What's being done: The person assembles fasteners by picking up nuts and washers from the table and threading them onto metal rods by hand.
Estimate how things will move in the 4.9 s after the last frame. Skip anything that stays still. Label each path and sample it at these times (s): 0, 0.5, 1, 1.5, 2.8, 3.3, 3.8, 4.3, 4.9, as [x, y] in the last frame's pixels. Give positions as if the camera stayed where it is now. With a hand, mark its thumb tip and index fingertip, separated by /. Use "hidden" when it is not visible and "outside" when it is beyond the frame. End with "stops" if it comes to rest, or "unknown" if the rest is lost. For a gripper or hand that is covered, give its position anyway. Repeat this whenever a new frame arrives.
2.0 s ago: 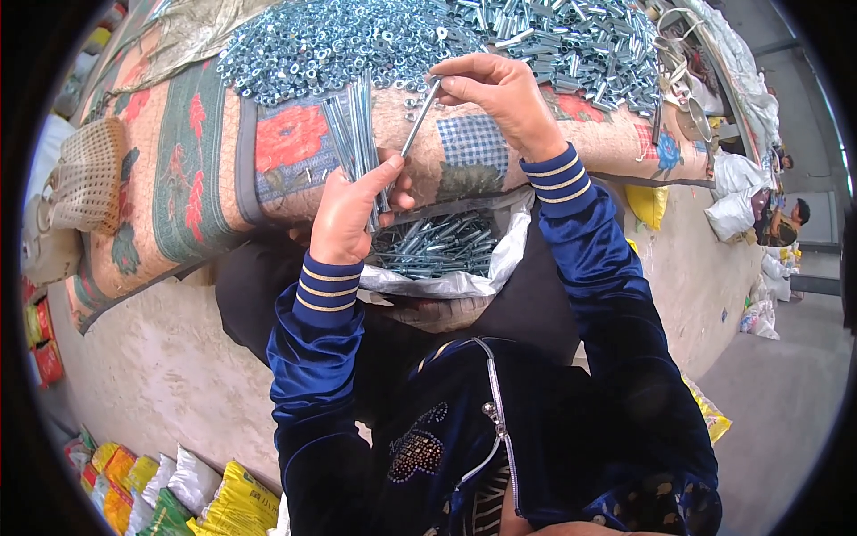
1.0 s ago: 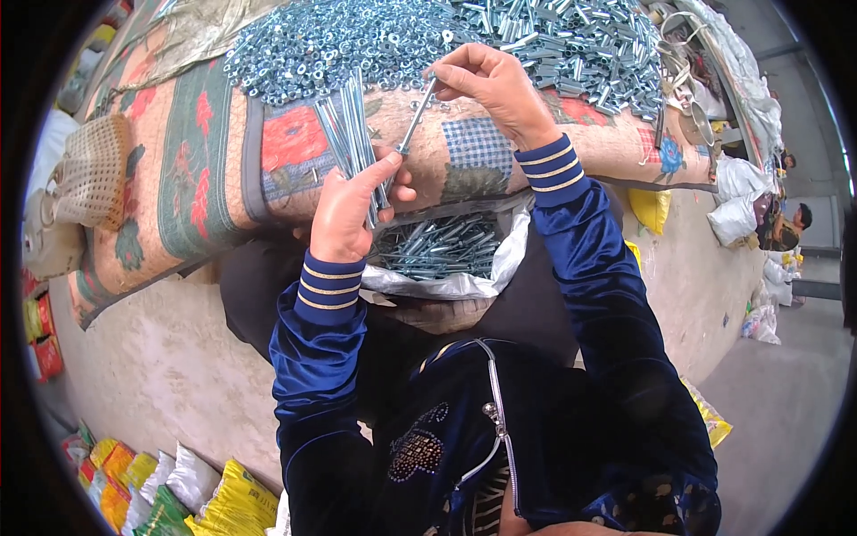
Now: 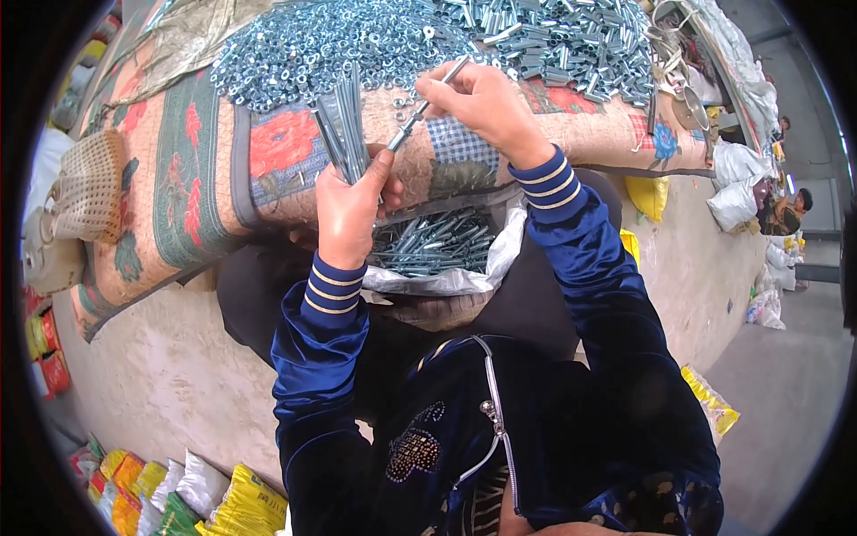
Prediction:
bundle of long metal bolts: [347, 134] [345, 135] [349, 135] [353, 135] [345, 152] [377, 164] [369, 158] [376, 162] [343, 151]
long metal bolt: hidden hidden hidden hidden hidden [418, 147] [397, 140] [428, 132] [392, 130]
metal sleeve: hidden hidden hidden hidden hidden [452, 90] [452, 111] [450, 87] hidden
left hand: [389, 154]/[390, 158] [383, 154]/[384, 157] [387, 154]/[388, 158] [387, 154]/[387, 159] [375, 160]/[383, 153] [414, 181]/[422, 177] [398, 170]/[408, 169] [413, 183]/[415, 184] [378, 159]/[386, 159]
right hand: [420, 99]/[432, 106] [419, 103]/[430, 95] [414, 94]/[420, 91] [417, 90]/[416, 89] [479, 41]/[483, 39] [461, 85]/[445, 82] [456, 116]/[444, 95] [460, 80]/[453, 69] [480, 90]/[476, 79]

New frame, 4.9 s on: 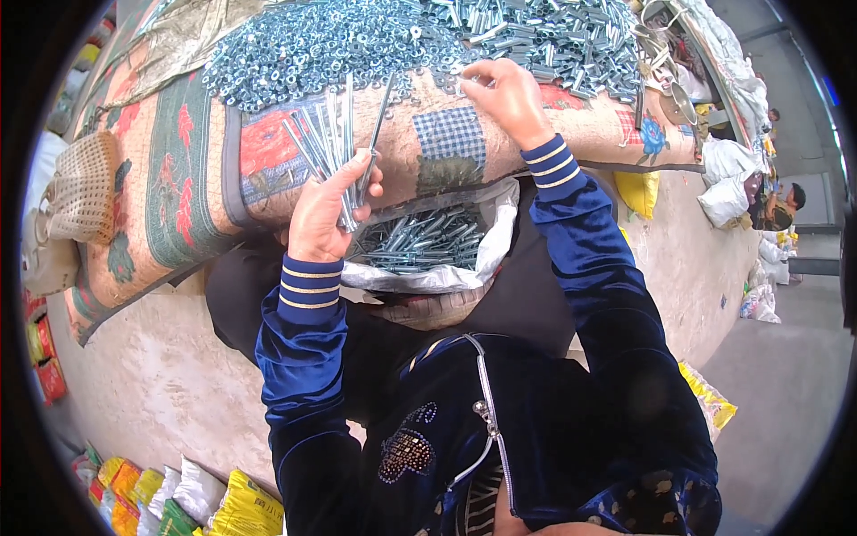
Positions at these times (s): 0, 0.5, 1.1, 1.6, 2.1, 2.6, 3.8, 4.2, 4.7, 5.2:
bundle of long metal bolts: [331, 150] [314, 152] [342, 152] [341, 151] [311, 149] [331, 150] [344, 154] [339, 142] stops
long metal bolt: [378, 129] [356, 126] [392, 130] [388, 134] [356, 121] [389, 123] [409, 107] stops
left hand: [364, 157]/[373, 158] [344, 150]/[357, 146] [374, 161]/[373, 168] [372, 158]/[382, 162] [345, 150]/[350, 149] [367, 158]/[365, 159] [378, 160]/[386, 160] [378, 158]/[380, 156] stops
right hand: [465, 89]/[461, 78] [422, 97]/[424, 87] [419, 81]/[418, 79] [414, 78]/[412, 74] [390, 101]/[386, 92] [414, 83]/[410, 74] [410, 102]/[396, 102] [413, 67]/[406, 85] [397, 90]/[400, 101] [407, 102]/[399, 106]

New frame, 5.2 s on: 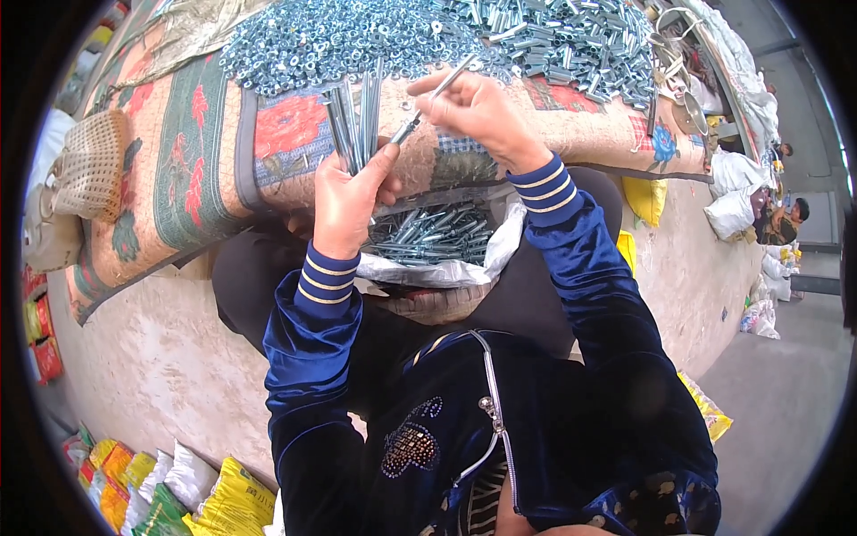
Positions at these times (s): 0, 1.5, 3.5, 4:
bundle of long metal bolts: [358, 131] [371, 153] [303, 154] [317, 149]
metal sleeve: hidden [459, 95] hidden [564, 340]
left hand: [392, 150]/[394, 150] [409, 164]/[417, 159] [316, 152]/[315, 151] [331, 147]/[332, 144]
right hand: [427, 94]/[418, 98] [472, 95]/[451, 72] [629, 325]/[629, 327] [568, 340]/[563, 336]

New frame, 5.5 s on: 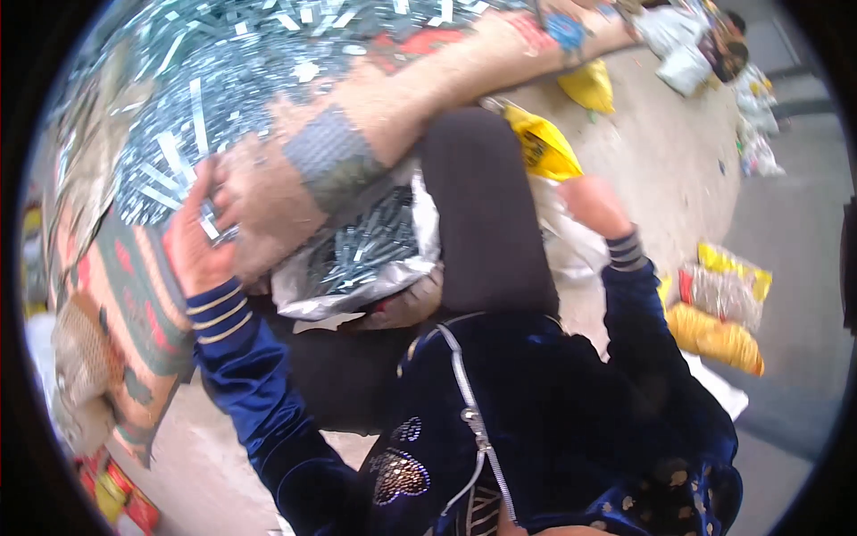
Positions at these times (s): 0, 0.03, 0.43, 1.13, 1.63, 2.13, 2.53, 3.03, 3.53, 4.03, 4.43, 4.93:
bundle of long metal bolts: [182, 184] [186, 182] [195, 222] [194, 221] [216, 202] [202, 211] [202, 214] [226, 193] [218, 197] [195, 215] [213, 204] [213, 205]
long metal bolt: [201, 131] [206, 128] [212, 173] [215, 172] [252, 160] [225, 161] [227, 162] [264, 148] [260, 154] [218, 164] [246, 160] [245, 160]
metal sleeve: hidden hidden hidden hidden hidden hidden hidden [274, 70] [257, 198] [232, 210] hidden hidden
left hand: [196, 175]/[209, 161] [205, 171]/[217, 159] [216, 204]/[224, 196] [216, 201]/[226, 197] [245, 192]/[250, 190] [227, 196]/[240, 188] [226, 196]/[238, 190] [255, 187]/[264, 184] [244, 179]/[257, 177] [217, 196]/[225, 188] [241, 193]/[249, 190] [241, 193]/[250, 189]
right hand: [555, 194]/[559, 197] [565, 172]/[567, 174] [343, 77]/[341, 68] [285, 93]/[284, 85] [258, 96]/[259, 96] [291, 114]/[289, 108] [362, 11]/[348, 5] [281, 61]/[268, 59] [264, 164]/[265, 157] [293, 113]/[286, 105] [270, 95]/[267, 92] [248, 103]/[240, 92]

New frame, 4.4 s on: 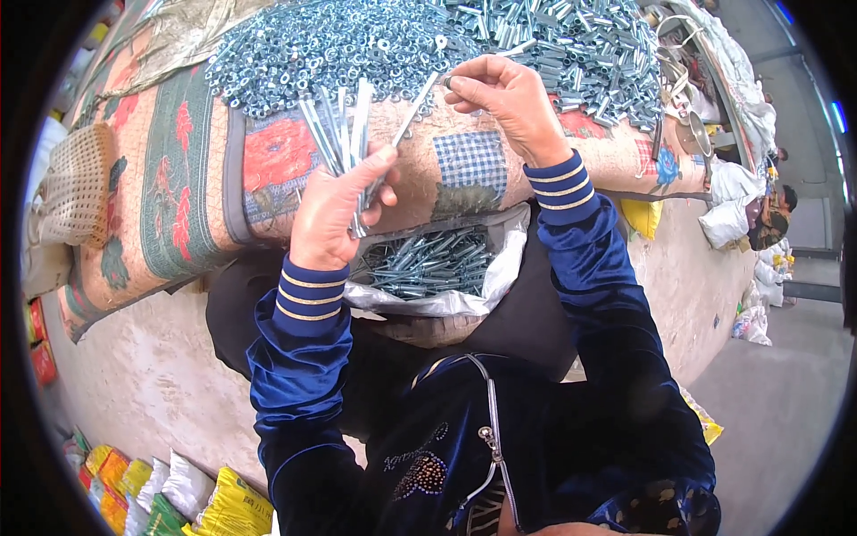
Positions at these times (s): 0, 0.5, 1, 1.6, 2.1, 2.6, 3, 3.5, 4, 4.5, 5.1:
bundle of long metal bolts: [343, 142] [344, 144] [270, 145] [295, 143] [308, 138] [318, 138] [321, 140] [328, 142] [362, 150] [371, 147] [358, 138]
long metal bolt: [404, 126] [408, 125] [314, 101] [347, 111] [367, 110] [378, 115] [384, 116] [403, 123] [438, 120] [454, 105] [441, 107]
metal sleeve: hidden hidden hidden hidden hidden hidden hidden [374, 169] [408, 167] [423, 148] [410, 139]
left hand: [384, 153]/[385, 153] [386, 153]/[389, 154] [311, 129]/[308, 124] [336, 140]/[339, 136] [350, 142]/[352, 137] [360, 144]/[362, 139] [366, 147]/[366, 142] [374, 138]/[381, 139] [400, 154]/[414, 166] [411, 158]/[421, 170] [400, 157]/[401, 158]
right hand: [456, 84]/[450, 79] [448, 79]/[443, 62] [352, 96]/[359, 83] [411, 95]/[419, 90] [423, 89]/[425, 83] [405, 96]/[412, 87] [428, 66]/[417, 63] [398, 131]/[392, 133] [456, 79]/[435, 102] [471, 64]/[450, 83] [443, 79]/[434, 84]

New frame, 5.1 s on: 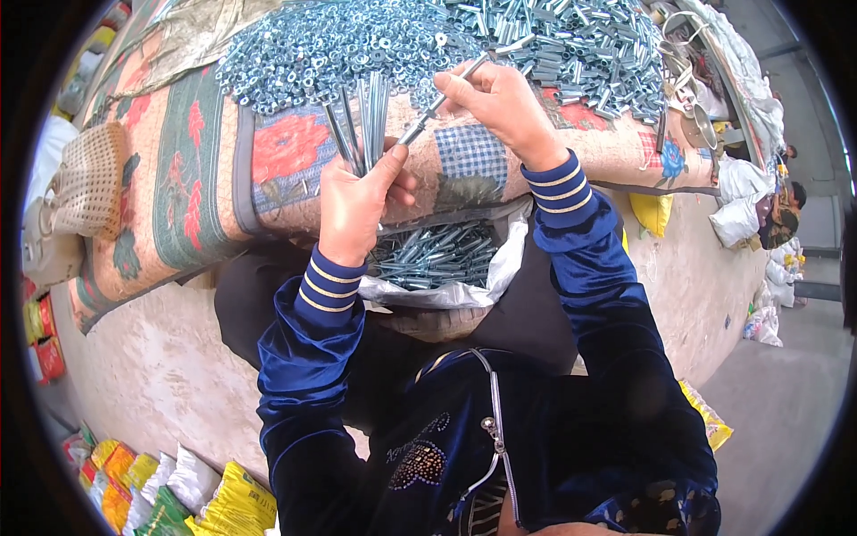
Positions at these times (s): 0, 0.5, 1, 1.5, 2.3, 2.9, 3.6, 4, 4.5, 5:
bundle of long metal bolts: [363, 131] [366, 131] [363, 129] [365, 131] [358, 140] [370, 147] [333, 142] [322, 140] [348, 141] [331, 134]
long metal bolt: hidden hidden hidden hidden hidden [412, 161] [375, 136] [365, 134] [398, 139] [378, 125]
metal sleeve: hidden hidden hidden hidden [533, 44] [437, 110] [368, 169] [359, 168] [379, 183] [368, 167]
left hand: [403, 148]/[404, 150] [404, 151]/[404, 149] [402, 151]/[401, 149] [400, 150]/[401, 152] [390, 148]/[395, 148] [409, 156]/[417, 161] [363, 137]/[376, 142] [355, 134]/[369, 142] [388, 145]/[393, 149] [370, 134]/[378, 136]
right hand: [441, 74]/[435, 79] [443, 85]/[442, 88] [439, 84]/[438, 93] [435, 93]/[421, 83] [532, 62]/[528, 48] [451, 98]/[436, 93] [472, 92]/[476, 86] [446, 82]/[449, 72] [433, 91]/[421, 81] [434, 90]/[432, 81]

